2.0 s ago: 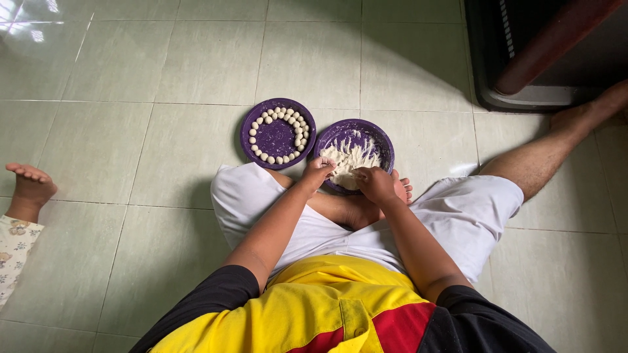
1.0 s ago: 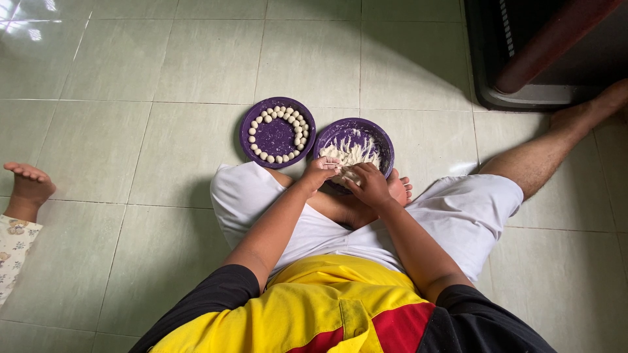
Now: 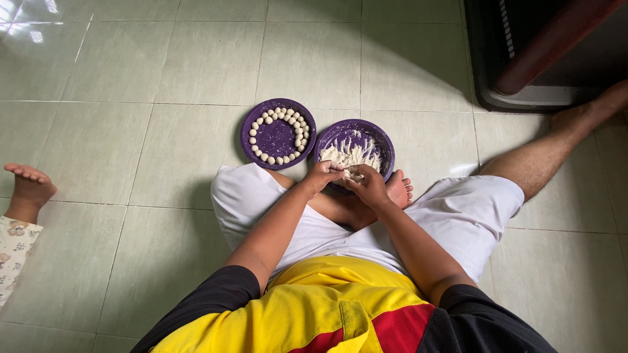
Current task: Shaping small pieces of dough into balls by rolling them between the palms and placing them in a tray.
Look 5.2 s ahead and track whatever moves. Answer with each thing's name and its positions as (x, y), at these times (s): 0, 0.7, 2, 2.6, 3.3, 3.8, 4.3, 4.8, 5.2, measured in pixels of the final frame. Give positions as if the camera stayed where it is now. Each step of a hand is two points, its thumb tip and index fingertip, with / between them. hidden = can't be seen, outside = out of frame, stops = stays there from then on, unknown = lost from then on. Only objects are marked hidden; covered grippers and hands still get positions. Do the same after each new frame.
small white dough ball: (347, 174) (347, 175) (368, 164) (351, 171) (351, 173) (356, 170) (372, 160) stops
left hand: (346, 174)/(344, 167) (347, 176)/(343, 170) (348, 176)/(340, 164) (347, 174)/(345, 169) (344, 173)/(344, 169) (345, 176)/(343, 172) (336, 177)/(334, 174) stops
right hand: (341, 180)/(352, 176) (344, 183)/(349, 173) (357, 165)/(367, 160) (345, 178)/(358, 174) (351, 176)/(351, 173) (354, 172)/(357, 167) (371, 157)/(375, 155) stops

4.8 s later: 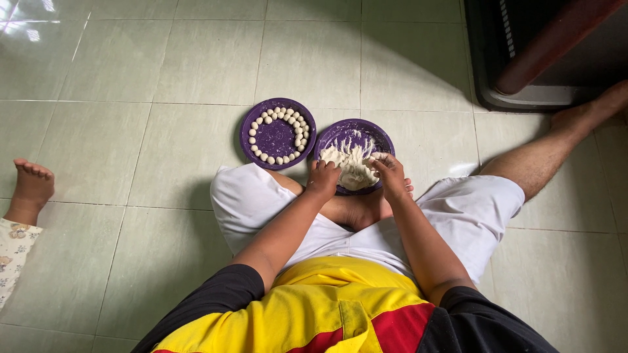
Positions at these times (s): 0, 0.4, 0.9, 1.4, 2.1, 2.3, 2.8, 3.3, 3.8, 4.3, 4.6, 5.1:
small white dough ball: (371, 162) (370, 163) (370, 163) (370, 163) (370, 163) (370, 163) (355, 168) stops
left hand: (334, 178)/(336, 176) (335, 181)/(335, 179) (336, 176)/(332, 167) (337, 174)/(327, 164) (332, 176)/(329, 167) (337, 179)/(330, 167) (352, 169)/(349, 166) (344, 168)/(342, 162) (349, 173)/(347, 168) (349, 171)/(345, 164) (350, 170)/(346, 162) (351, 171)/(349, 166)
right hand: (369, 160)/(373, 157) (368, 162)/(372, 158) (367, 162)/(371, 158) (367, 161)/(371, 157) (367, 161)/(370, 157) (367, 161)/(370, 158) (352, 172)/(355, 166) (352, 174)/(352, 169) (349, 176)/(359, 174) (345, 181)/(357, 175) (345, 180)/(356, 174) (349, 175)/(358, 175)

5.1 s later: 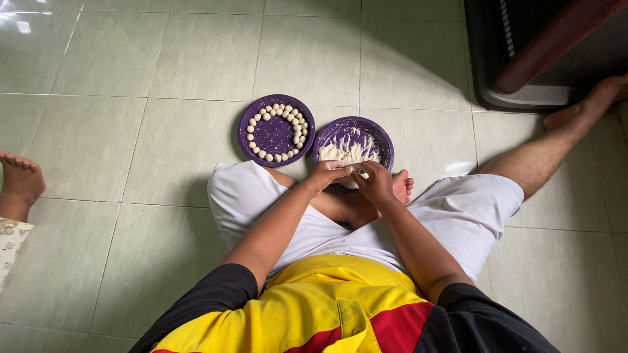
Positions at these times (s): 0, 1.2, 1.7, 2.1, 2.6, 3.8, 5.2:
small white dough ball: (354, 169) (352, 160) (355, 163) (358, 167) (355, 171) (327, 160) (349, 168)
left hand: (351, 169)/(349, 164) (344, 153)/(342, 149) (352, 161)/(347, 155) (352, 164)/(349, 160) (351, 169)/(346, 163) (334, 150)/(328, 147) (352, 166)/(346, 153)
right hand: (349, 173)/(358, 173) (351, 167)/(358, 149) (351, 168)/(360, 164) (351, 170)/(361, 168) (353, 175)/(362, 174) (363, 176)/(362, 172) (348, 175)/(354, 168)

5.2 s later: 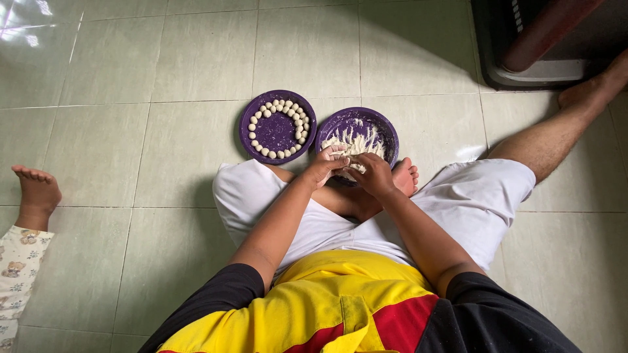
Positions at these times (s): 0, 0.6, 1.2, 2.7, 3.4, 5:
small white dough ball: (348, 163) (354, 162) (354, 160) (357, 165) (339, 158) (344, 149)
left hand: (352, 160)/(345, 147) (349, 157)/(350, 158) (348, 156)/(346, 158) (354, 165)/(352, 161) (319, 136)/(337, 137) (324, 119)/(326, 96)
right hand: (348, 170)/(353, 163) (348, 168)/(361, 164) (351, 164)/(356, 156) (349, 168)/(360, 163) (347, 161)/(356, 157) (361, 132)/(371, 91)

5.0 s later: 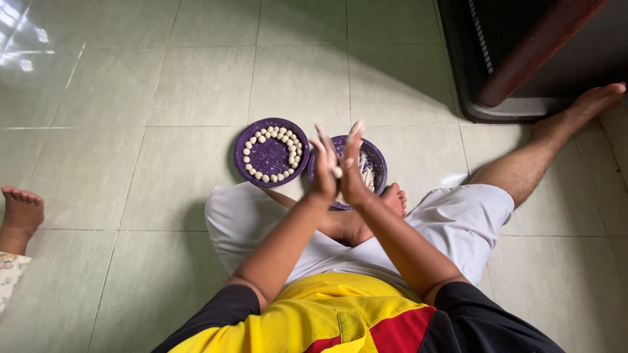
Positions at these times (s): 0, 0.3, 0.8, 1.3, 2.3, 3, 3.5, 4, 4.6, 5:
small white dough ball: (338, 172) (348, 167) (345, 160) (348, 158) (355, 161) (344, 159) hidden hidden hidden hidden
left hand: (319, 144)/(320, 124) (343, 144)/(341, 122) (340, 141)/(331, 112) (299, 131)/(316, 87) (323, 131)/(331, 95) (319, 136)/(316, 107) (286, 134)/(262, 118) (238, 121)/(237, 113) (228, 131)/(237, 131) (230, 131)/(231, 136)
right hand: (355, 157)/(363, 121) (368, 148)/(369, 116) (368, 146)/(364, 105) (374, 143)/(362, 104) (381, 135)/(380, 90) (370, 121)/(372, 84) (294, 105)/(296, 84) (256, 99)/(258, 86) (245, 89)/(251, 87) (234, 100)/(238, 102)

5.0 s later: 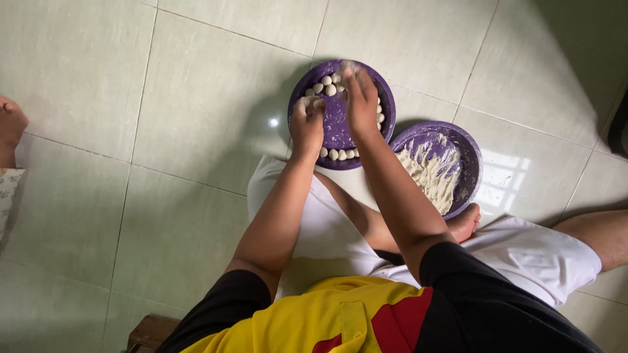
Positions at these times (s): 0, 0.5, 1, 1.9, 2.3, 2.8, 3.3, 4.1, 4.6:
left hand: (323, 103)/(320, 102) (325, 84)/(320, 86) (322, 87)/(310, 82) (404, 206)/(402, 178) (401, 199)/(400, 172) (400, 202)/(398, 177) (399, 199)/(398, 176) (399, 202)/(398, 178) (398, 193)/(397, 175)
right hand: (349, 72)/(347, 63) (333, 86)/(334, 79) (383, 100)/(381, 90) (414, 195)/(428, 180) (414, 194)/(420, 184) (404, 181)/(408, 168) (407, 182)/(408, 173) (410, 180)/(409, 174) (409, 193)/(414, 186)

